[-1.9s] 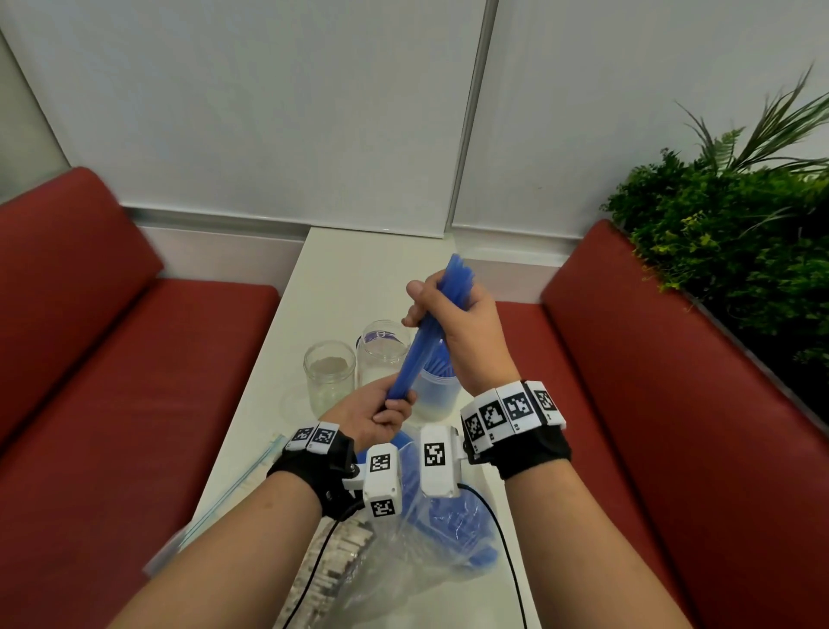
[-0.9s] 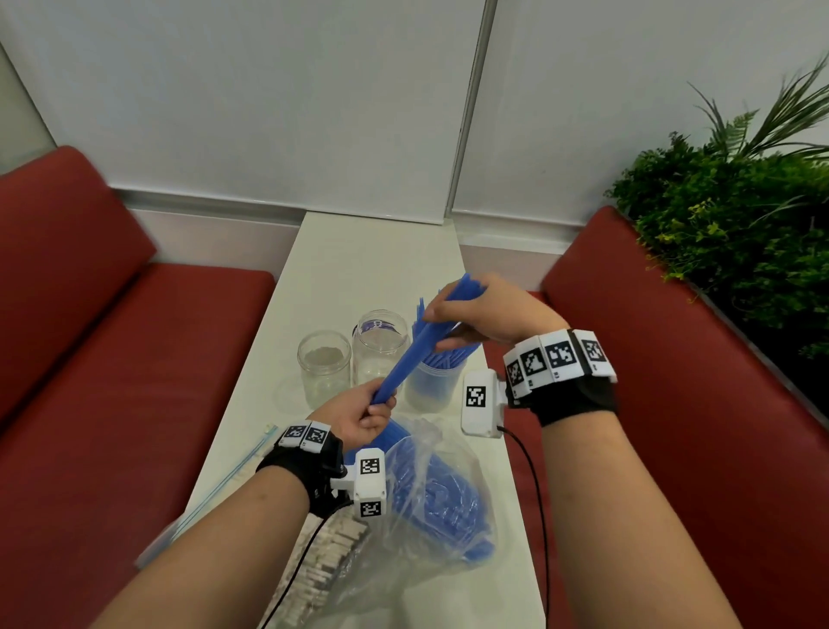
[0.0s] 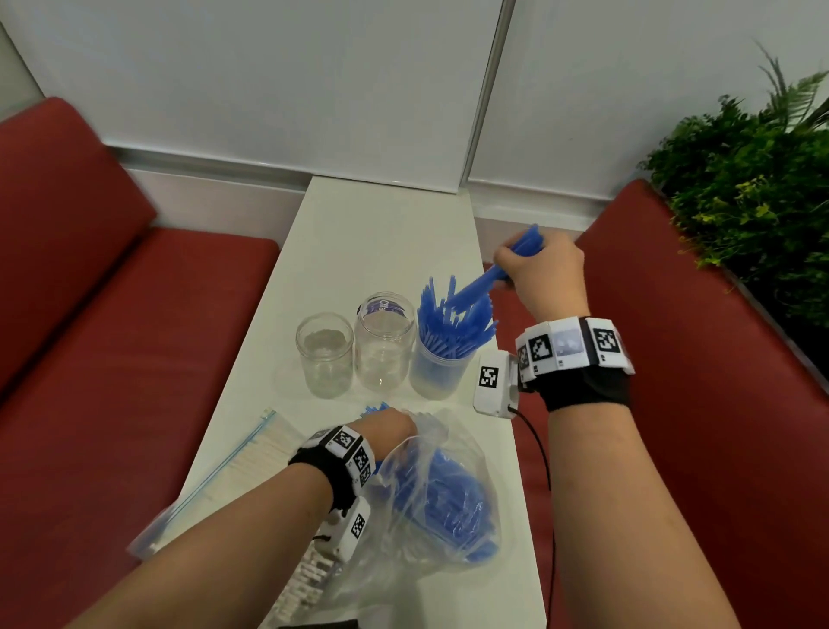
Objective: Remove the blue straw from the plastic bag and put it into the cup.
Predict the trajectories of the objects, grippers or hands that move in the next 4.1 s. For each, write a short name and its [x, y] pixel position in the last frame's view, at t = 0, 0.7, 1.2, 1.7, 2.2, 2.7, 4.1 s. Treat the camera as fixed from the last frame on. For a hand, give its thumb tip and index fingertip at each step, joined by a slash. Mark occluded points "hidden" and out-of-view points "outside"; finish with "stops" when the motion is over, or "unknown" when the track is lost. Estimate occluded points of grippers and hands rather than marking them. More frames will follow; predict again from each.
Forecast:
bunch of blue straws: hidden hidden hidden hidden [406, 397] [444, 334] [481, 267]
left hand: [406, 446]/[406, 451] [401, 434]/[397, 436] [399, 433]/[396, 433] [386, 430]/[394, 418] [435, 376]/[415, 365] [399, 263]/[421, 302] [391, 356]/[401, 375]
right hand: [506, 254]/[501, 260] [438, 297]/[453, 268] [426, 326]/[455, 292] [417, 428]/[387, 406] [379, 400]/[393, 424] [409, 288]/[432, 325] [482, 252]/[482, 256]

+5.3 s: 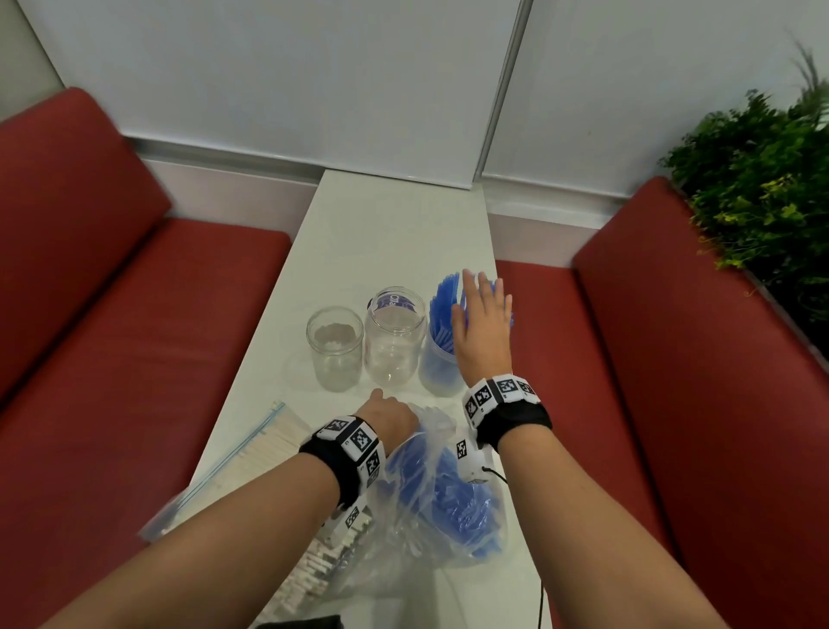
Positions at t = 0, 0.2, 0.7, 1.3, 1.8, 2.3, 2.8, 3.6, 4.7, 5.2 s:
bunch of blue straws: hidden hidden [418, 415] [484, 311] [463, 343] [519, 254] [474, 309] hidden hidden hidden
bunch of blue straws: hidden hidden hidden hidden hidden hidden hidden hidden [441, 366] [450, 293]
left hand: [408, 438]/[406, 431] [407, 422]/[402, 424] [415, 336]/[435, 327] [450, 370]/[477, 382] [435, 386]/[439, 393] [413, 405]/[414, 409] [407, 466]/[420, 430] [414, 444]/[419, 424] [386, 307]/[406, 274] [418, 340]/[445, 355]
right hand: [461, 303]/[469, 273] [443, 349]/[426, 333] [397, 390]/[402, 412] [441, 284]/[459, 326] [439, 336]/[448, 355] [512, 241]/[507, 250] [466, 299]/[473, 316] [437, 319]/[470, 284] [413, 344]/[419, 373] [411, 254]/[425, 297]

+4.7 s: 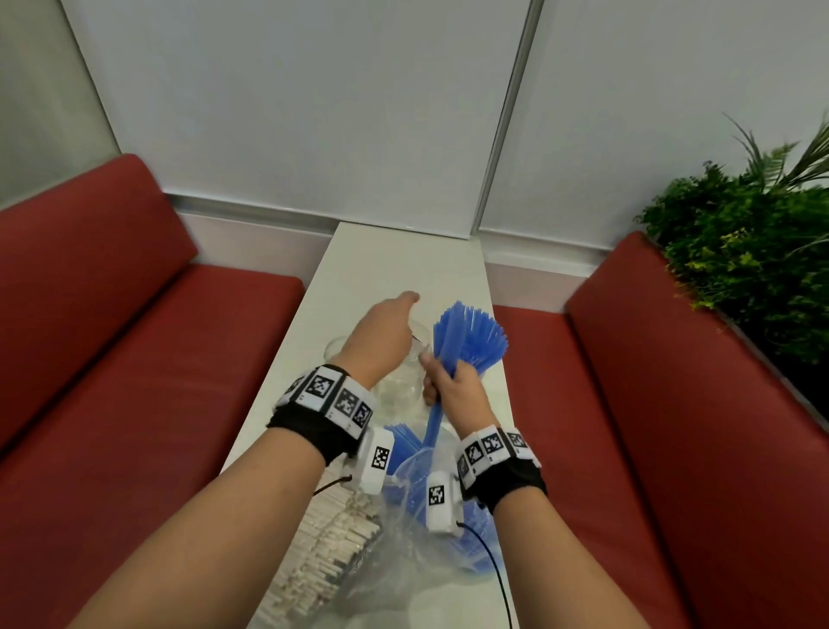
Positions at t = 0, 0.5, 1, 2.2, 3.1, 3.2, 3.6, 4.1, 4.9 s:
bunch of blue straws: [444, 374] [452, 307] [451, 347] [474, 331] hidden hidden hidden hidden hidden
bunch of blue straws: hidden hidden hidden hidden hidden hidden [398, 478] [410, 441] [445, 327]
left hand: [400, 322]/[416, 297] [425, 352]/[448, 365] [418, 383]/[418, 395] [443, 380]/[452, 378] [428, 378]/[431, 389] [417, 405]/[416, 414] [382, 470]/[390, 462] [375, 414]/[396, 391] [406, 374]/[430, 396]
right hand: [421, 354]/[426, 379] [424, 270]/[434, 303] [425, 343]/[431, 356] [461, 320]/[469, 312] [459, 316]/[460, 299] [440, 338]/[429, 329] [408, 465]/[404, 457] [403, 454]/[399, 453] [435, 290]/[438, 292]

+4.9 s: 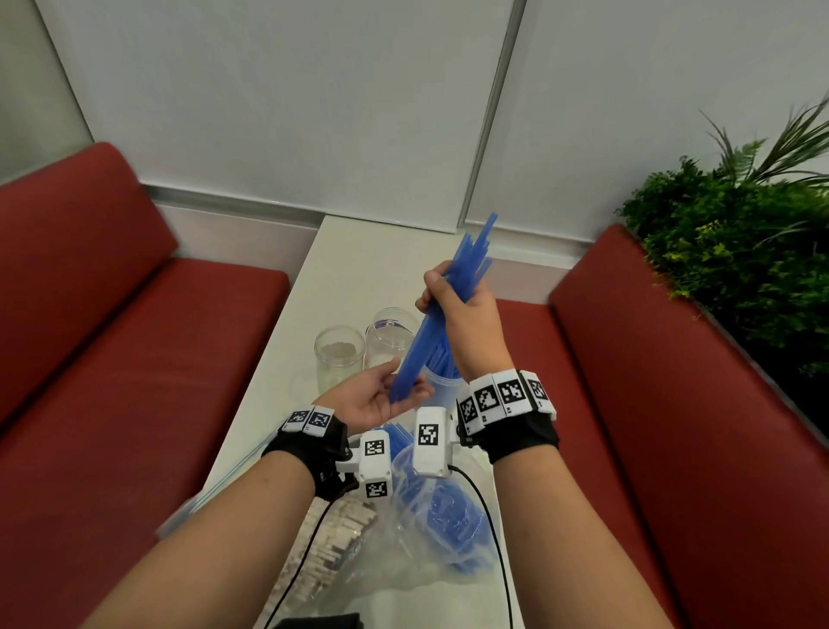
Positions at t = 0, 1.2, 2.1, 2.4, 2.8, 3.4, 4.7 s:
bunch of blue straws: [440, 314] [502, 275] hidden hidden hidden hidden hidden
left hand: [402, 361]/[425, 382] [425, 371]/[428, 375] [431, 357]/[428, 370] [429, 361]/[430, 372] [429, 361]/[427, 372] [376, 425]/[370, 427] [399, 365]/[431, 387]
right hand: [432, 276]/[434, 279] [494, 269]/[496, 272] [454, 297]/[463, 277] [436, 324]/[453, 303] [438, 323]/[462, 299] [390, 424]/[392, 416] [444, 271]/[443, 269]

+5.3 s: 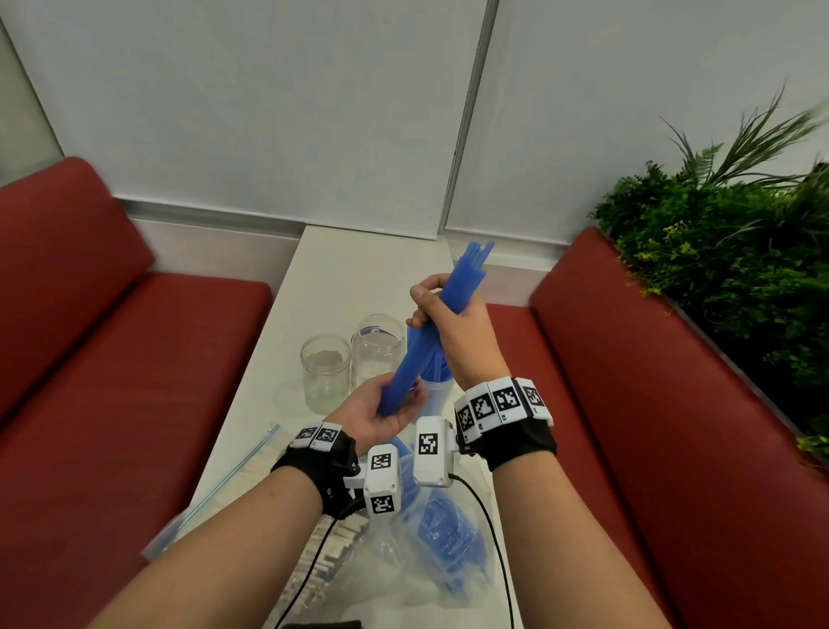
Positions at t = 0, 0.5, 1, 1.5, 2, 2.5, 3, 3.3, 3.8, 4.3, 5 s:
bunch of blue straws: [433, 329] [435, 337] [456, 323] [450, 330] hidden hidden hidden hidden hidden hidden hidden
bunch of blue straws: hidden hidden hidden hidden hidden hidden hidden [386, 475] [396, 460] [415, 447] [423, 367]
clear plastic bag of blue straws: [420, 534] [420, 534] [420, 534] [420, 534] [420, 534] [420, 534] [418, 536] [403, 535] [424, 544] stops
left hand: [411, 380]/[421, 383] [411, 371]/[420, 376] [410, 372]/[423, 372] [415, 379]/[424, 383] [416, 380]/[421, 389] [398, 389]/[407, 392] [387, 473]/[399, 454] [376, 456]/[373, 455] [366, 397]/[379, 397] [374, 404]/[390, 403] [381, 404]/[390, 411]
right hand: [416, 288]/[422, 290] [412, 311]/[424, 322] [443, 324]/[446, 325] [439, 328]/[444, 328] [428, 322]/[455, 289] [418, 337]/[435, 297] [407, 391]/[394, 388] [397, 505]/[401, 474] [394, 468]/[397, 466] [405, 442]/[405, 438] [415, 343]/[412, 339]

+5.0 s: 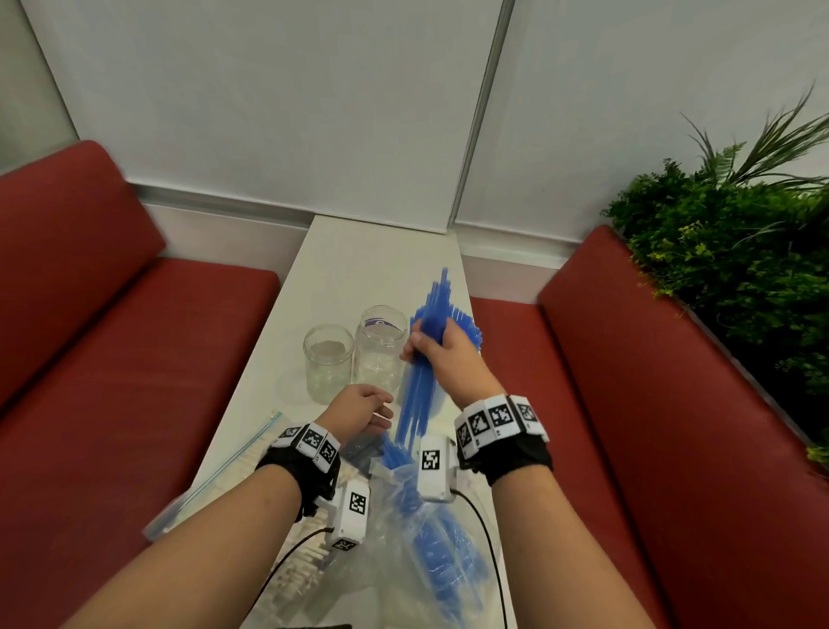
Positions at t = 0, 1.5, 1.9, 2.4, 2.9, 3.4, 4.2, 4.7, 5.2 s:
bunch of blue straws: [424, 361] [460, 337] [464, 315] [446, 337] hidden hidden hidden hidden hidden
bunch of blue straws: hidden hidden hidden hidden hidden hidden [406, 475] [400, 432] [423, 360]
clear plastic bag of blue straws: [414, 547] [414, 547] [414, 547] [414, 547] [414, 547] [414, 547] [394, 541] [384, 524] [407, 535]
left hand: [381, 397]/[391, 403] [416, 379]/[424, 383] [424, 363]/[421, 377] [425, 367]/[428, 379] [427, 366]/[426, 382] [421, 371]/[421, 383] [359, 470]/[362, 467] [340, 439]/[342, 433] [381, 369]/[393, 372]
right hand: [417, 336]/[414, 332] [448, 322]/[454, 324] [451, 306]/[458, 310] [429, 341]/[440, 332] [426, 337]/[437, 311] [436, 322]/[436, 294] [396, 504]/[414, 497] [388, 425]/[388, 420] [416, 325]/[413, 322]

